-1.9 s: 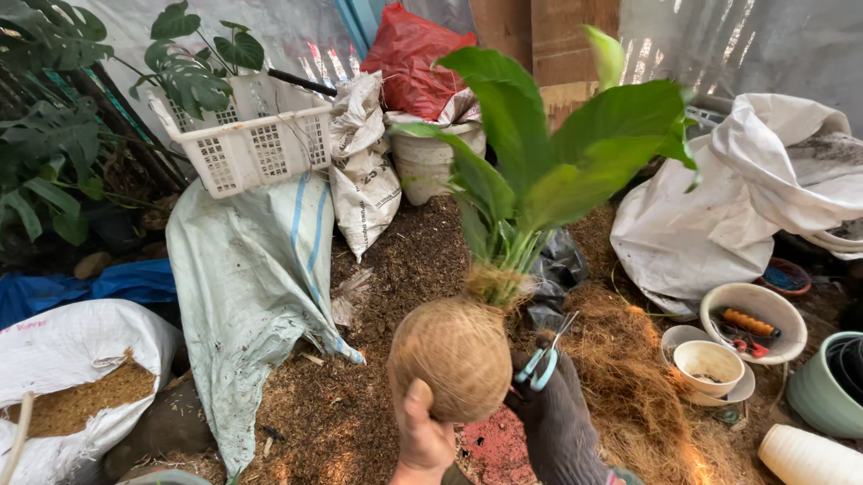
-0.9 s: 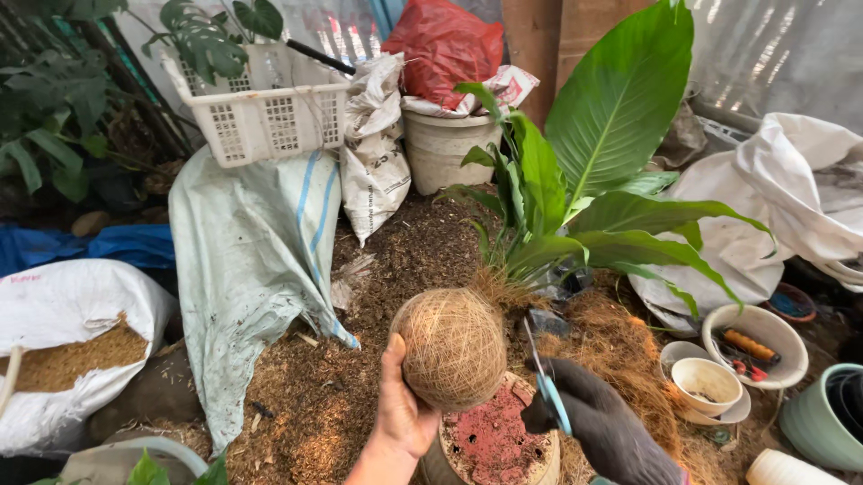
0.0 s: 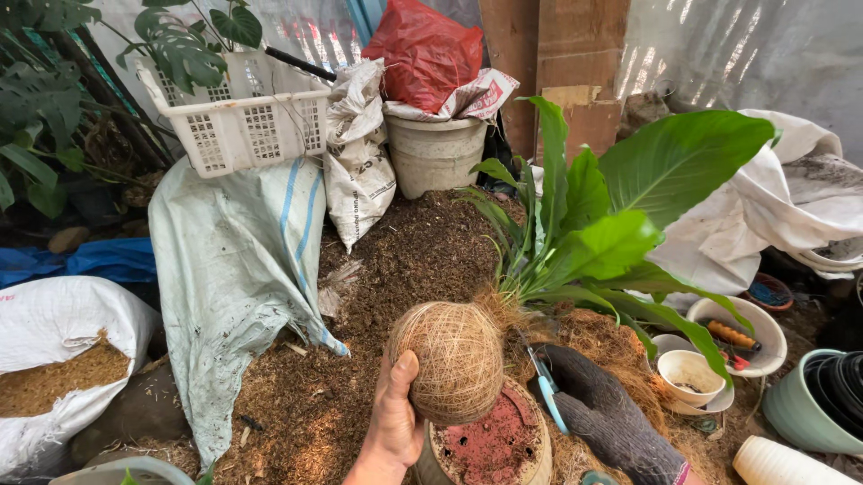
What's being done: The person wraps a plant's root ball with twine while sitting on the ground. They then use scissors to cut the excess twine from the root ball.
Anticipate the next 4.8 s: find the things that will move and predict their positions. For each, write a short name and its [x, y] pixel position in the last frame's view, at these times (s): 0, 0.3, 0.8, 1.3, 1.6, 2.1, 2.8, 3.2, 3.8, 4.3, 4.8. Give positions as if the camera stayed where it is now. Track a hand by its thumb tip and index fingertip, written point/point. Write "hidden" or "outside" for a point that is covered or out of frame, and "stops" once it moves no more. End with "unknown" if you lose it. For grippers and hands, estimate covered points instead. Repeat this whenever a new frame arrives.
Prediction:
scissors with light blue handles: [542, 377] [535, 380] [530, 385] [559, 372] [549, 383] [545, 383] [541, 383] [536, 388] [551, 381] [549, 386] [544, 380]
left hand: [408, 362]/[415, 327] [423, 370]/[406, 323] [421, 373]/[403, 325] [410, 369]/[406, 329] [411, 366]/[402, 329] [432, 380]/[400, 322] [424, 381]/[400, 325] [423, 384]/[407, 327] [421, 383]/[404, 327] [431, 388]/[403, 323] [440, 390]/[402, 322]
right hand: [545, 393]/[538, 353] [538, 397]/[541, 350] [541, 406]/[529, 361] [561, 385]/[535, 369] [559, 393]/[528, 384] [555, 397]/[531, 374] [548, 400]/[538, 356] [544, 403]/[532, 366] [558, 394]/[536, 366] [557, 398]/[533, 381] [557, 400]/[542, 363]

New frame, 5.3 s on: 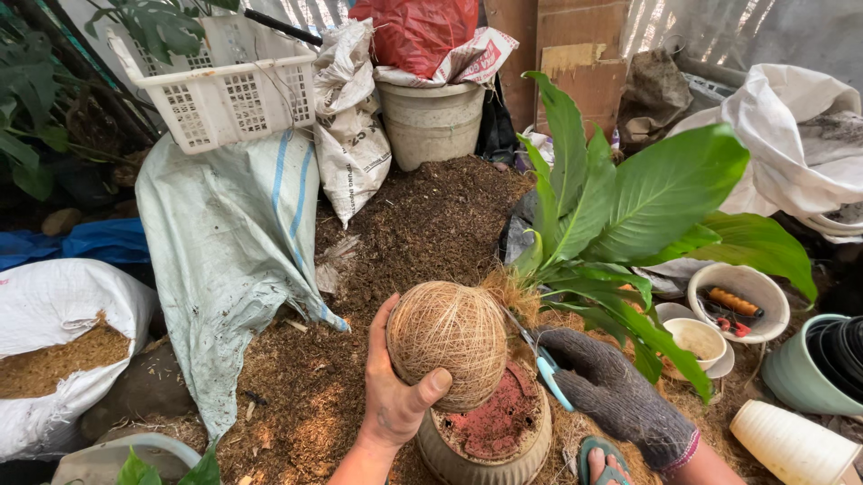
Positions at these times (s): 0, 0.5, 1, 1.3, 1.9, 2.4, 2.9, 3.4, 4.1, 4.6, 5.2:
leafy plant with twine-wrapped root ball: [446, 344] [448, 333] [447, 332] [452, 335] [457, 340] [463, 346] [464, 346] [445, 339] stops
scissors with light blue handles: [539, 357] [532, 340] [532, 340] [531, 340] [534, 339] [536, 341] [534, 337] [561, 320] [539, 346] [539, 343] [531, 343]
left hand: [442, 375]/[398, 295] [447, 369]/[404, 285] [447, 369]/[404, 284] [455, 380]/[408, 286] [468, 393]/[409, 291] [477, 409]/[417, 301] [478, 406]/[418, 303] [452, 381]/[399, 294] stops
right hand: [552, 376]/[539, 337] [542, 354]/[519, 334] [540, 355]/[518, 337] [538, 358]/[519, 336] [540, 358]/[525, 341] [542, 360]/[530, 351] [539, 350]/[530, 353] [576, 337]/[542, 327] [548, 350]/[524, 349] [546, 352]/[521, 347] [539, 353]/[521, 345]

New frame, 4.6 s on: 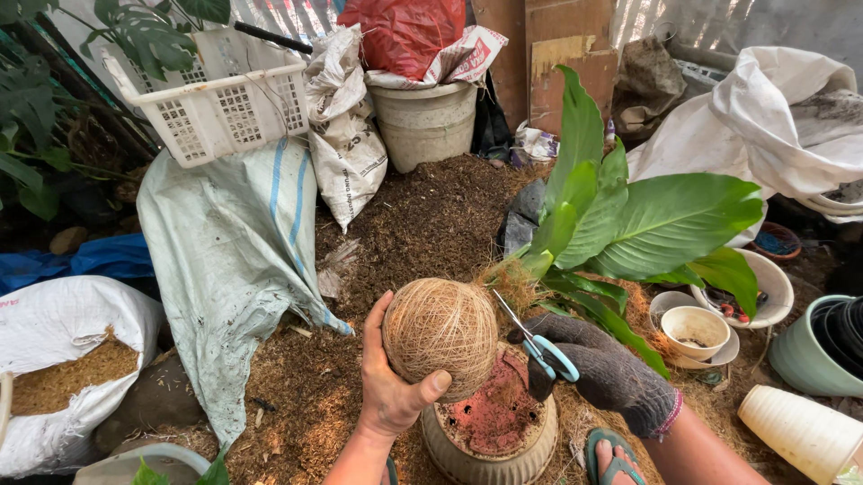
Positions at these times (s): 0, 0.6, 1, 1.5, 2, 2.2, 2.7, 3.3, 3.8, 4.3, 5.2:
leafy plant with twine-wrapped root ball: [440, 338] [438, 338] [435, 335] [437, 338] [439, 338] [439, 339] [437, 342] [442, 345] [439, 343] [418, 329] [420, 330]
left hand: [443, 378]/[393, 293] [443, 377]/[392, 293] [435, 373]/[388, 292] [433, 375]/[391, 293] [436, 375]/[392, 292] [436, 379]/[392, 294] [437, 383]/[388, 295] [449, 395]/[393, 300] [450, 394]/[386, 302] [410, 360]/[366, 294] [413, 360]/[368, 296]
right hand: [540, 348]/[516, 344] [533, 349]/[516, 342] [560, 340]/[532, 338] [547, 354]/[520, 351] [537, 353]/[515, 343] [537, 354]/[518, 347] [555, 348]/[525, 352] [554, 350]/[523, 350] [547, 365]/[524, 353] [543, 357]/[519, 352] [526, 356]/[506, 346]

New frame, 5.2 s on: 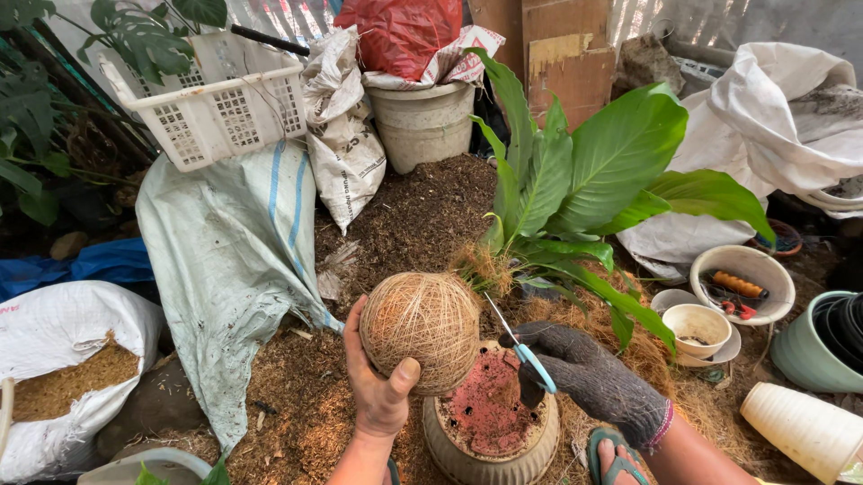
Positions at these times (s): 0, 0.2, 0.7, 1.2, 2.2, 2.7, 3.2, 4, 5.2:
scissors with light blue handles: [520, 348] [523, 347] [525, 340] [518, 344] [542, 342] [536, 347] [524, 350] [545, 342] [541, 345]
left hand: [411, 362]/[367, 298] [413, 362]/[366, 298] [417, 364]/[370, 298] [421, 368]/[371, 299] [417, 366]/[367, 298] [415, 366]/[364, 297] [419, 367]/[368, 299] [432, 383]/[370, 302] [431, 381]/[370, 302]
right hand: [525, 356]/[505, 347] [528, 356]/[505, 347] [527, 354]/[512, 335] [519, 358]/[512, 329] [549, 351]/[520, 345] [543, 360]/[522, 348] [532, 364]/[514, 346] [564, 336]/[523, 356] [554, 351]/[527, 356]

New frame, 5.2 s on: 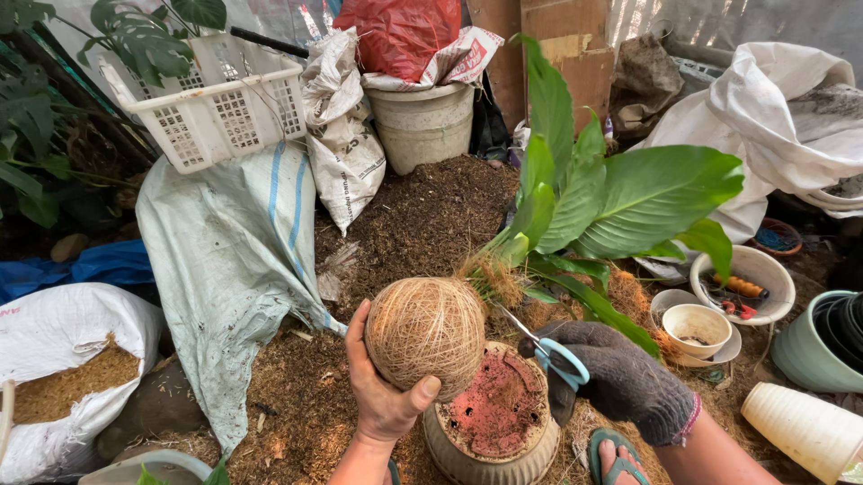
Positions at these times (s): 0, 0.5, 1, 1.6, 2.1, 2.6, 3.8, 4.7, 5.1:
leafy plant with twine-wrapped root ball: [425, 337] [407, 325] [417, 333] [421, 337] [422, 339] [434, 346] [484, 357] [420, 338] [424, 340]
scissors with light blue handles: [542, 345] [527, 353] [503, 346] [509, 335] [513, 342] [517, 331] [540, 312] [511, 343] [506, 341]
left hand: [432, 381]/[371, 302] [398, 359]/[349, 302] [384, 351]/[382, 306] [383, 349]/[394, 310] [381, 352]/[401, 312] [381, 349]/[417, 323] [418, 349]/[459, 339] [379, 331]/[397, 302] [389, 334]/[397, 306]
right hand: [556, 351]/[528, 356] [529, 369]/[510, 345] [506, 368]/[519, 309] [518, 354]/[518, 304] [517, 363]/[524, 304] [522, 345]/[524, 307] [545, 316]/[524, 315] [515, 355]/[505, 327] [512, 357]/[513, 315]

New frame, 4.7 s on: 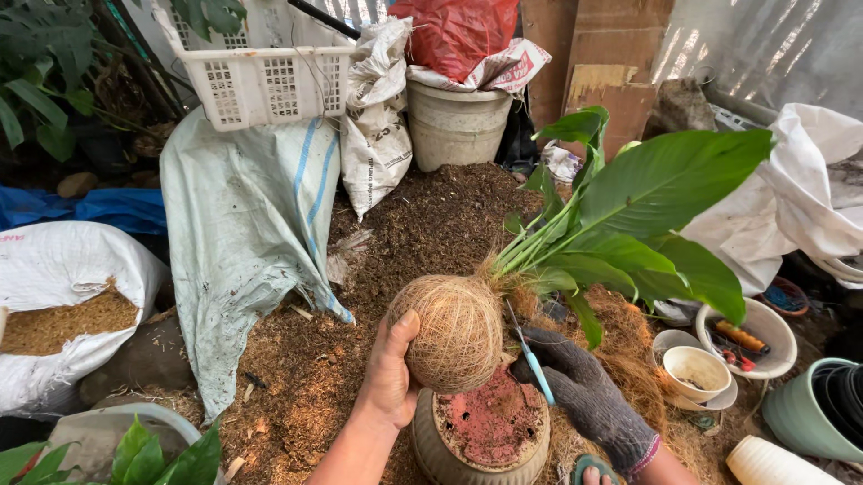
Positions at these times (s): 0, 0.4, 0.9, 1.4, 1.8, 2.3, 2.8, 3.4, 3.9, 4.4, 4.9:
scissors with light blue handles: [529, 354] [525, 351] [521, 346] [522, 357] [536, 358] [523, 350] [544, 348] [541, 351] [545, 348] [523, 362] [525, 359]
left hand: [413, 319]/[425, 295] [421, 324]/[423, 298] [421, 324]/[430, 299] [424, 327]/[426, 302] [431, 336]/[406, 301] [431, 335]/[395, 304] [436, 344]/[397, 298] [452, 356]/[396, 294] [435, 344]/[392, 296] [409, 326]/[413, 301] [417, 330]/[406, 298]
right hand: [532, 367]/[523, 337] [529, 368]/[533, 327] [521, 369]/[537, 336] [529, 376]/[532, 335] [540, 371]/[528, 331] [528, 366]/[520, 340] [555, 355]/[527, 350] [555, 355]/[525, 356] [553, 358]/[528, 348] [530, 374]/[513, 345] [529, 368]/[510, 355]

